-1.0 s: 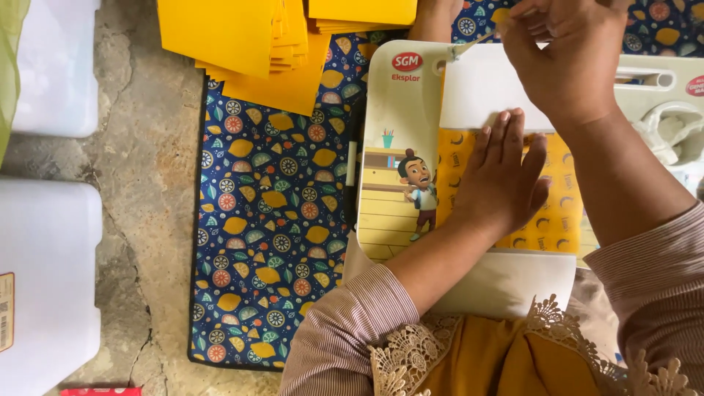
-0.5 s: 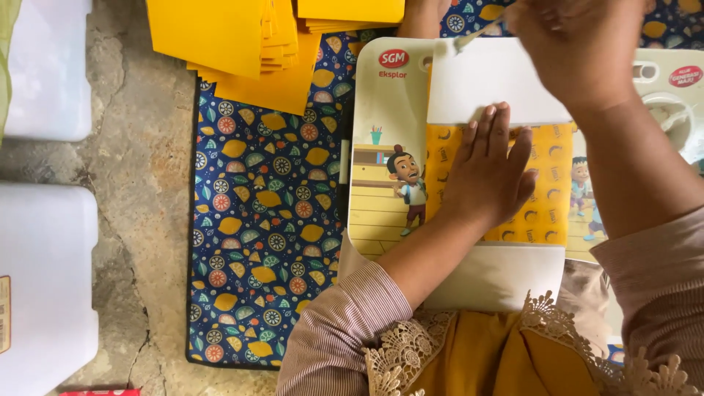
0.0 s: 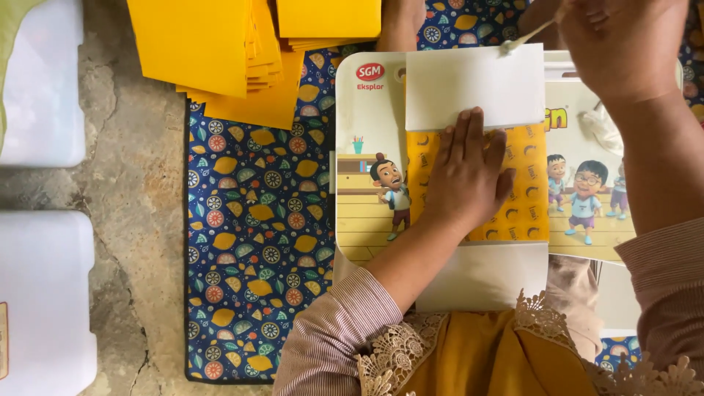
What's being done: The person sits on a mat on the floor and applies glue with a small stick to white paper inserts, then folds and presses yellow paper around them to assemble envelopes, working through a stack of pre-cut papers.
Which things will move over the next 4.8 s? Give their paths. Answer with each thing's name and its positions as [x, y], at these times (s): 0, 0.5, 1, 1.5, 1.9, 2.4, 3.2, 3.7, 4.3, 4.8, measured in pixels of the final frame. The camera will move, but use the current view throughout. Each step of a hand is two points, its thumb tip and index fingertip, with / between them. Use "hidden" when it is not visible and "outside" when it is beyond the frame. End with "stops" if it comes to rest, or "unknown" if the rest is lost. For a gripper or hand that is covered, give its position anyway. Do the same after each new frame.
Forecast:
small glue applicator stick: [530, 34] [478, 42] [557, 29] [545, 46] [577, 93] [569, 52] [579, 92] [557, 111] [663, 87] outside
right hand: outside [494, 28]/[499, 30] [592, 4]/[586, 17] [575, 14]/[555, 24] [625, 80]/[626, 88] [612, 35]/[611, 42] [622, 101]/[616, 103] [593, 110]/[591, 117] [667, 126]/[677, 133] outside

